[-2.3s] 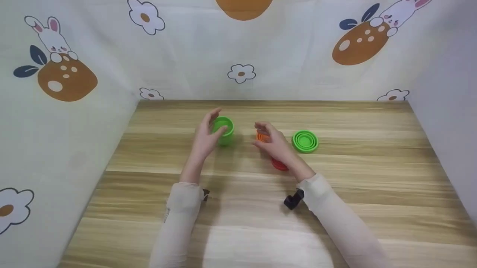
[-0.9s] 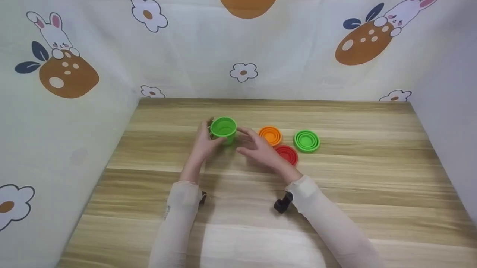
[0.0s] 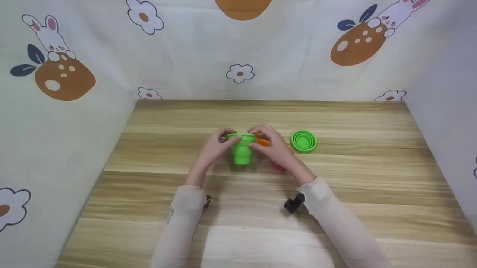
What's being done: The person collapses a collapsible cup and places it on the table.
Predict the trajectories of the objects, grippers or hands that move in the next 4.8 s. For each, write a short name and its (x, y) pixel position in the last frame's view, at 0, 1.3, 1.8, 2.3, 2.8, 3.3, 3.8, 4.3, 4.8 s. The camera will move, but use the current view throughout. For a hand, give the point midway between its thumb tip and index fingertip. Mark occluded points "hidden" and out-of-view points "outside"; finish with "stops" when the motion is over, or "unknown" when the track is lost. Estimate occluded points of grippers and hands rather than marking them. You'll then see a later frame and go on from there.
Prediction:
green collapsible cup: (241, 147) (261, 147) (265, 145) stops
left hand: (235, 137) (255, 143) (256, 142) (254, 142) (259, 143) (256, 139) (255, 140) (254, 141) (255, 146)
right hand: (245, 142) (265, 142) (268, 141) (269, 142) (271, 139) (270, 145) (274, 142) (276, 141) (271, 146)

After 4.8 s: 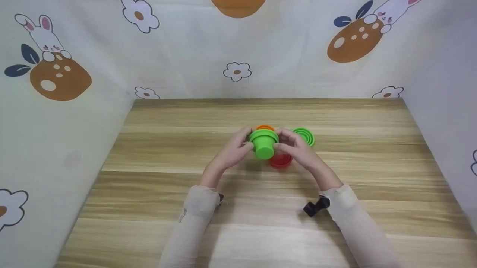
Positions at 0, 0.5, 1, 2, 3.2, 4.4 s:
green collapsible cup: (265, 143) (264, 144) (265, 143) (264, 140) (264, 138) (250, 132)
left hand: (252, 144) (257, 145) (257, 144) (255, 139) (260, 138) (242, 132)
right hand: (269, 144) (267, 144) (268, 142) (268, 140) (270, 135) (260, 133)

